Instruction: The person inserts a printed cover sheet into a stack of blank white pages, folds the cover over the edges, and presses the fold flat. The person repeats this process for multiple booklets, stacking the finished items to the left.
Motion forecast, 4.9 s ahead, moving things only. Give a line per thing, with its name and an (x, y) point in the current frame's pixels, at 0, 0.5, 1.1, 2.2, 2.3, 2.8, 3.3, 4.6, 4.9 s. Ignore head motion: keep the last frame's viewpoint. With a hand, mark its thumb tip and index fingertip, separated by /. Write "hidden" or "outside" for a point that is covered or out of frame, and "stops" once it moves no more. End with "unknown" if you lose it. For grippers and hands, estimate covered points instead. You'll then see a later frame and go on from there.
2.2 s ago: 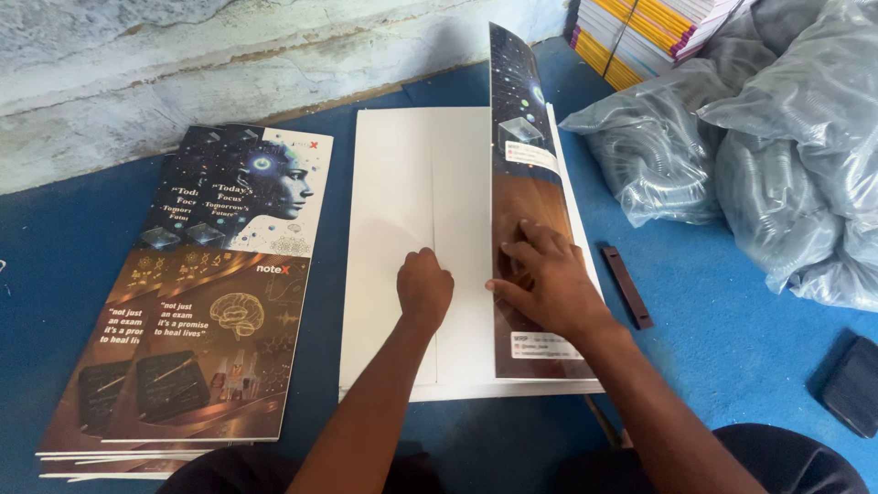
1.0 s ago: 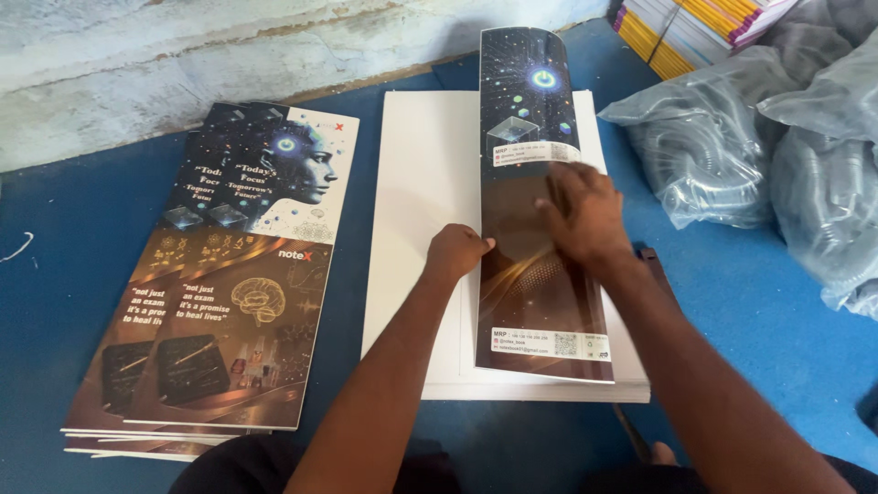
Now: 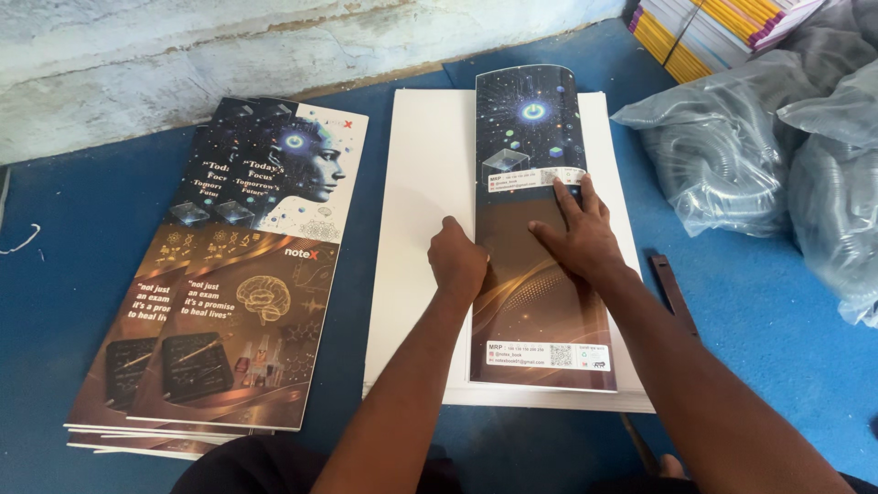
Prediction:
printed navy and brown notebook cover sheet: (535, 224) (534, 226) (531, 229) (519, 222) (519, 222) (520, 220) (514, 220) stops
dark brown flat creasing bar: (675, 296) (675, 296) (675, 296) (675, 296) (675, 296) (693, 300) (617, 233) (556, 126) (551, 92)
left hand: (487, 250)/(461, 237) (486, 248)/(460, 236) (486, 254)/(481, 244) (500, 279)/(489, 221) (501, 276)/(490, 218) (499, 275)/(486, 218) (495, 275)/(486, 220) (497, 272)/(497, 217) (497, 273)/(496, 215)
right hand: (531, 229)/(559, 181) (527, 231)/(554, 183) (523, 234)/(550, 189) (612, 242)/(614, 216) (631, 251)/(636, 224) (678, 305)/(691, 278) (609, 253)/(600, 214) (580, 166)/(556, 146) (575, 137)/(561, 116)

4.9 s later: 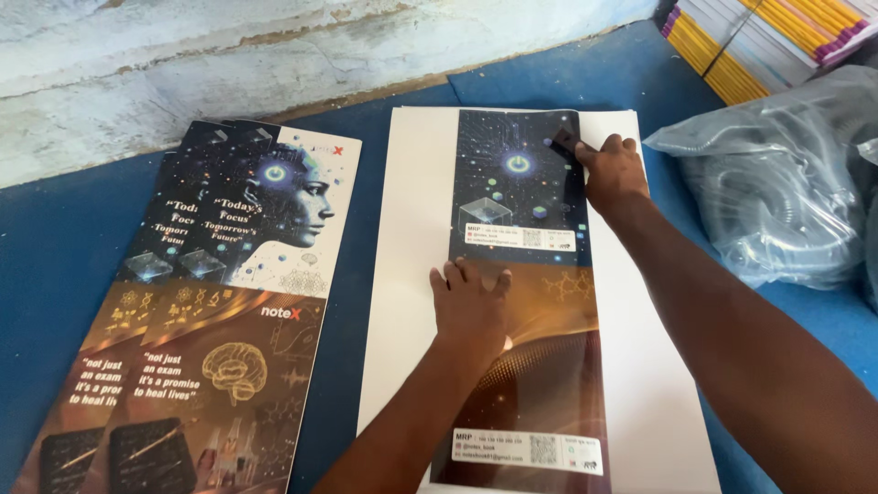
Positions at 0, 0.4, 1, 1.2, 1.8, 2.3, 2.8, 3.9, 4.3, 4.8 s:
printed navy and brown notebook cover sheet: (524, 272) (520, 264) (522, 275) (518, 273) (514, 263) (513, 253) (514, 248) (515, 261) (514, 266) (508, 275)
dark brown flat creasing bar: (579, 152) (575, 125) (575, 212) (575, 237) (579, 274) (578, 321) (578, 416) (727, 380) (741, 394) (757, 423)
left hand: (505, 343)/(503, 271) (501, 336)/(500, 266) (502, 341)/(502, 269) (503, 340)/(502, 267) (495, 285)/(496, 254) (490, 294)/(492, 247) (501, 309)/(494, 242) (492, 301)/(488, 298) (487, 320)/(488, 292) (547, 337)/(500, 310)
right hand: (594, 172)/(577, 146) (594, 143)/(577, 127) (597, 213)/(561, 198) (593, 235)/(564, 219) (613, 275)/(565, 248) (605, 316)/(566, 291) (614, 411)/(562, 380) (723, 390)/(716, 350) (726, 401)/(716, 352) (579, 410)/(599, 369)

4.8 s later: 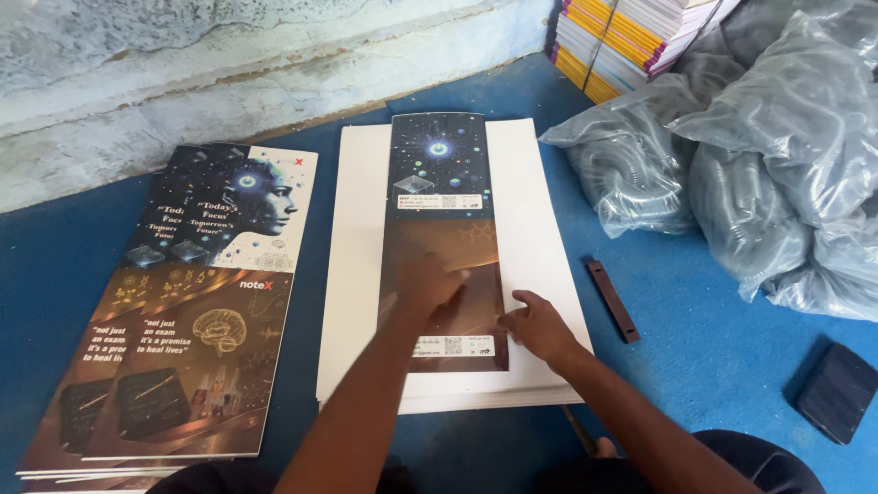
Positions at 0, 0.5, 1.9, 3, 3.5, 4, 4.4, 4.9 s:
printed navy and brown notebook cover sheet: (442, 231) (429, 227) (210, 263) (228, 266) stops
printed navy and brown notebook cover sheet: hidden hidden (451, 248) (451, 248) (451, 246) (459, 247) (465, 237) (495, 242)
left hand: (473, 271)/(440, 261) (486, 266)/(478, 257) (133, 301)/(147, 284) (338, 281)/(323, 280) (386, 310)/(354, 285) (404, 300)/(367, 283) (346, 274)/(328, 270) (380, 277)/(374, 266)
right hand: (500, 321)/(517, 297) (508, 330)/(478, 287) (531, 318)/(581, 302) (521, 319)/(577, 283) (543, 308)/(572, 300) (558, 283)/(580, 275) (587, 265)/(592, 257) (616, 262)/(609, 245)

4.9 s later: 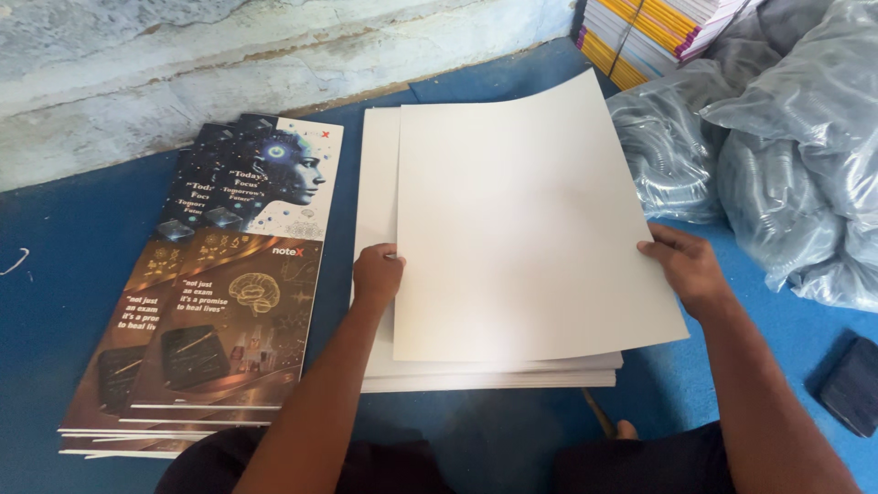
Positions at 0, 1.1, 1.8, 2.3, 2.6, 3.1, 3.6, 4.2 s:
printed navy and brown notebook cover sheet: (519, 226) (518, 203) (496, 202) (493, 210) (489, 207) (487, 210) (486, 215) (485, 218)
left hand: (402, 258)/(396, 248) (422, 262)/(425, 267) (429, 267)/(428, 266) (453, 245)/(438, 246) (455, 250)/(435, 253) (448, 253)/(423, 246) (443, 242)/(424, 251) (442, 243)/(424, 250)
right hand: (643, 246)/(636, 230) (501, 233)/(492, 215) (466, 252)/(494, 181) (464, 264)/(482, 197) (480, 228)/(495, 187) (490, 223)/(515, 184) (487, 231)/(511, 189) (485, 234)/(508, 192)

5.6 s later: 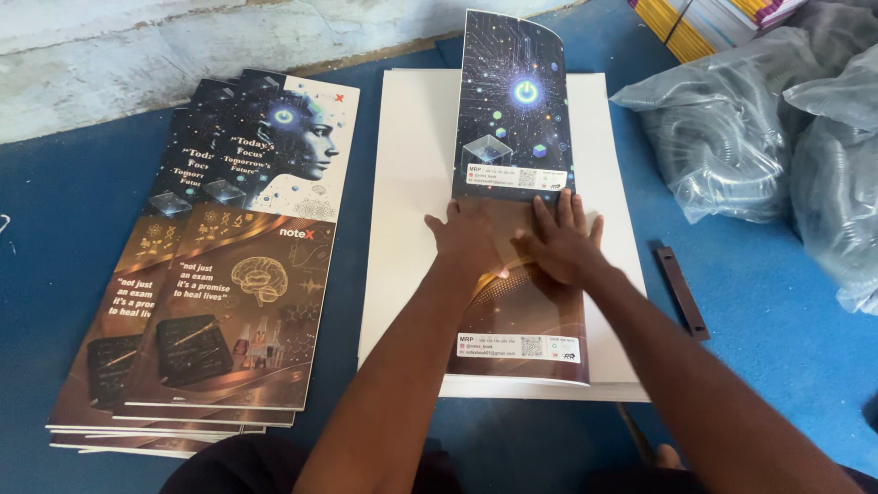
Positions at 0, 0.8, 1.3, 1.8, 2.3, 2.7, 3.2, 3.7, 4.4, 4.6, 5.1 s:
printed navy and brown notebook cover sheet: (516, 207) (505, 207) (504, 206) (504, 207) (502, 205) (502, 204) (503, 200) (499, 197) (502, 200) (501, 200) (497, 205)
dark brown flat creasing bar: (682, 292) (684, 294) (682, 285) (574, 234) (545, 227) (546, 176) (547, 110) (545, 75) (548, 115) (549, 132) (544, 169)
left hand: (503, 278)/(483, 198) (486, 276)/(475, 204) (485, 275)/(475, 204) (485, 274)/(473, 205) (485, 271)/(484, 203) (487, 272)/(485, 203) (490, 273)/(488, 203) (488, 267)/(486, 199) (488, 273)/(489, 201) (488, 272)/(489, 200) (479, 275)/(484, 204)
right hand: (519, 236)/(541, 199) (660, 265)/(662, 248) (676, 294)/(691, 262) (583, 252)/(569, 223) (568, 242)/(539, 232) (554, 201)/(541, 186) (559, 136)/(545, 123) (555, 94)/(550, 88) (571, 128)/(555, 124) (569, 150)/(551, 142) (554, 182)/(543, 176)

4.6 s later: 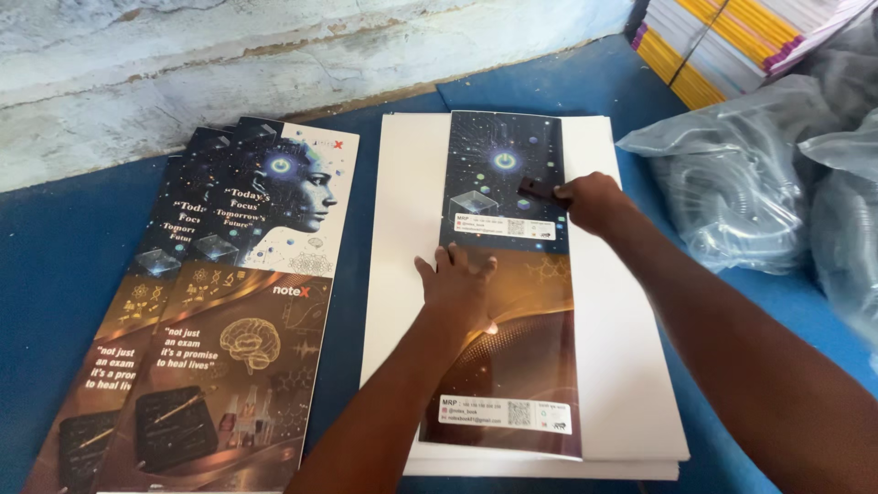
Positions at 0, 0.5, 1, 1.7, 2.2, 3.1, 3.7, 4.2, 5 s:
dark brown flat creasing bar: (554, 193) (549, 230) (548, 243) (548, 316) (555, 388) (574, 466) (626, 416) (695, 354) (707, 370)
left hand: (492, 336)/(492, 258) (483, 339)/(487, 261) (487, 334)/(487, 256) (484, 302)/(486, 251) (486, 334)/(484, 256) (482, 324)/(478, 257) (485, 326)/(478, 259) (480, 332)/(476, 264) (541, 318)/(510, 296)
right hand: (575, 203)/(555, 193) (560, 236)/(548, 229) (565, 245)/(549, 237) (578, 317)/(550, 303) (580, 388)/(556, 370) (602, 459)/(568, 443) (643, 415)/(615, 397) (693, 359)/(690, 336) (581, 364)/(579, 341)

